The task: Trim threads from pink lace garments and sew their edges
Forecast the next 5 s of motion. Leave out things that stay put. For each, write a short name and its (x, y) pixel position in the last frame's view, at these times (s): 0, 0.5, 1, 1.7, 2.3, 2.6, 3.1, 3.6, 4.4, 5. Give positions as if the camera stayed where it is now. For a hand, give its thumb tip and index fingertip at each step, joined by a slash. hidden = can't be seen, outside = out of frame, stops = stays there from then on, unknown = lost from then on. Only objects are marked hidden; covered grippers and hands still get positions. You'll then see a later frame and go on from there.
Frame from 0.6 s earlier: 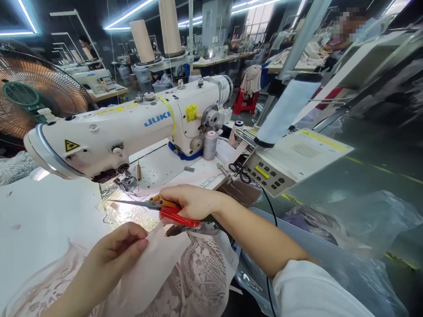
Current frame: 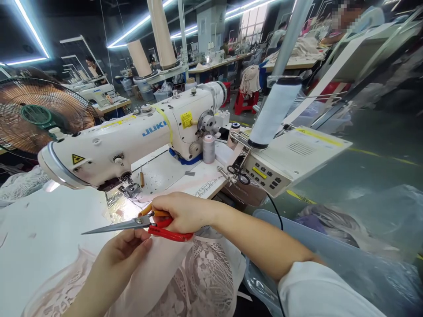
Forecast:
red and orange scissors: (149, 224) (171, 209) (185, 252) (177, 252) (161, 231) (184, 222) (200, 213) (148, 261) (109, 308) (140, 266)
pink lace bra: (159, 280) (149, 279) (126, 296) (125, 297) (124, 298) (133, 298) outside outside outside outside
left hand: (155, 236)/(151, 243) (147, 235)/(149, 241) (136, 241)/(140, 252) (141, 238)/(139, 254) (153, 247)/(157, 260) (118, 267)/(131, 267) (80, 306)/(85, 310) outside outside outside
right hand: (156, 234)/(165, 221) (160, 229)/(167, 212) (185, 276)/(193, 256) (168, 278)/(184, 264) (148, 260)/(164, 243) (169, 229)/(181, 229) (181, 221)/(188, 222) (137, 271)/(130, 264) outside/(109, 310) (127, 300)/(135, 274)

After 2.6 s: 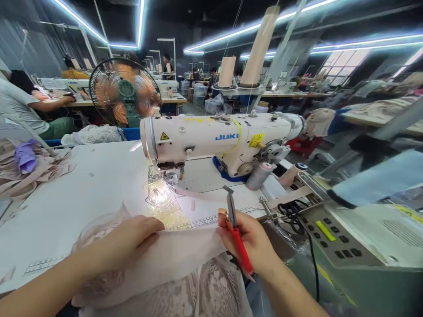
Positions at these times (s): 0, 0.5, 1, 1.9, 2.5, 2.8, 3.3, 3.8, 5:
red and orange scissors: (235, 231) (249, 231) (198, 248) (150, 268) (178, 248) (144, 225) (143, 229) (134, 216) (154, 229)
pink lace bra: (169, 269) (155, 280) (145, 300) (101, 313) (115, 283) (115, 292) (119, 282) (112, 279) (94, 273)
left hand: (158, 234)/(164, 240) (128, 247)/(128, 252) (130, 261)/(130, 275) (56, 267)/(75, 265) (95, 239)/(97, 213) (103, 235)/(114, 205) (118, 236)/(128, 235) (120, 225)/(106, 249) (120, 226)/(104, 242)
right hand: (218, 229)/(229, 236) (226, 228)/(229, 232) (186, 249)/(184, 240) (149, 273)/(157, 266) (164, 267)/(173, 249) (122, 236)/(137, 223) (125, 232)/(131, 229) (116, 229)/(125, 219) (145, 264)/(168, 231)

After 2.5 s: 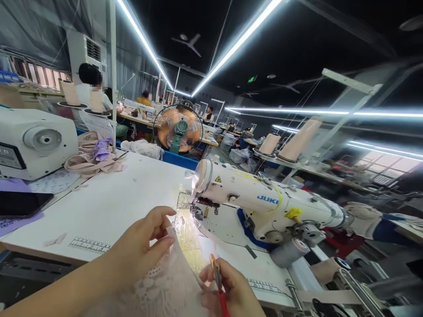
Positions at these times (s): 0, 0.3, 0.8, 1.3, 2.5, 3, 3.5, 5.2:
red and orange scissors: (219, 284) (215, 244) (217, 248) (211, 235) (198, 255) (198, 256) (198, 258) (245, 236)
pink lace bra: (165, 286) (184, 290) (179, 286) (176, 279) (152, 266) (154, 265) (156, 265) hidden
left hand: (165, 237)/(175, 217) (177, 236)/(192, 217) (179, 244)/(181, 247) (183, 234)/(166, 250) (176, 235)/(162, 243) (178, 235)/(163, 240) (178, 236)/(164, 240) unknown
right hand: (200, 297)/(208, 284) (193, 245)/(203, 240) (192, 243)/(201, 243) (186, 237)/(196, 233) (184, 284)/(203, 262) (186, 278)/(203, 265) (189, 269)/(204, 268) unknown

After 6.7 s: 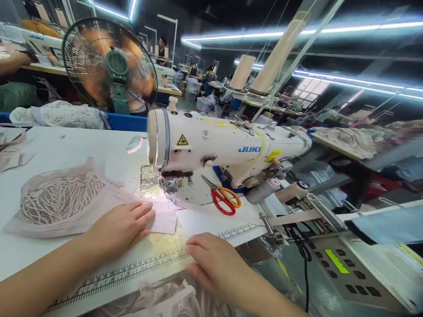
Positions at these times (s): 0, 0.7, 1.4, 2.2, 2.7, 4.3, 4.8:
pink lace bra: (76, 201) (69, 200) (71, 198) (78, 190) (75, 188) (58, 200) (48, 265)
left hand: (148, 227)/(154, 214) (159, 211)/(161, 196) (159, 205)/(160, 192) (143, 210)/(160, 207) (139, 203)/(157, 203) (37, 233)/(54, 218) unknown
right hand: (189, 266)/(187, 259) (163, 255)/(159, 231) (163, 251)/(163, 227) (156, 242)/(158, 219) (158, 243)/(158, 220) (133, 215)/(132, 205) (176, 243)/(174, 243)

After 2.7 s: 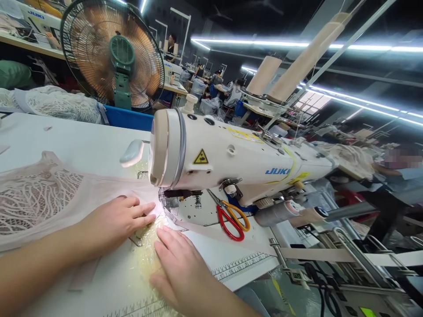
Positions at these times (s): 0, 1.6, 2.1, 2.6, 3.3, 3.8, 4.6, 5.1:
pink lace bra: (46, 201) (21, 215) outside (23, 237) (28, 234) (38, 233) (40, 230) (41, 229)
left hand: (131, 220)/(154, 220) outside/(16, 235) unknown
right hand: (150, 280)/(153, 245) (121, 237)/(122, 222) (176, 292)/(173, 292) (137, 257)/(146, 236) (141, 274)/(142, 242) (158, 277)/(157, 243) (159, 283)/(158, 245) (162, 282)/(158, 249)

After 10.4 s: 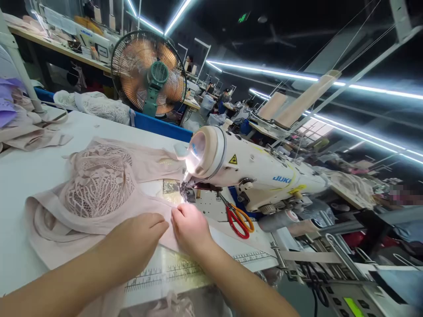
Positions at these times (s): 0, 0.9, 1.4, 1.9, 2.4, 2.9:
pink lace bra: (102, 189) (114, 184) (117, 181) (117, 177) (125, 175) (123, 177)
right hand: (175, 217)/(173, 221) (186, 254)/(181, 233) (181, 254)/(179, 230) (159, 257)/(169, 216) (165, 256)/(169, 228) (168, 256)/(169, 231)

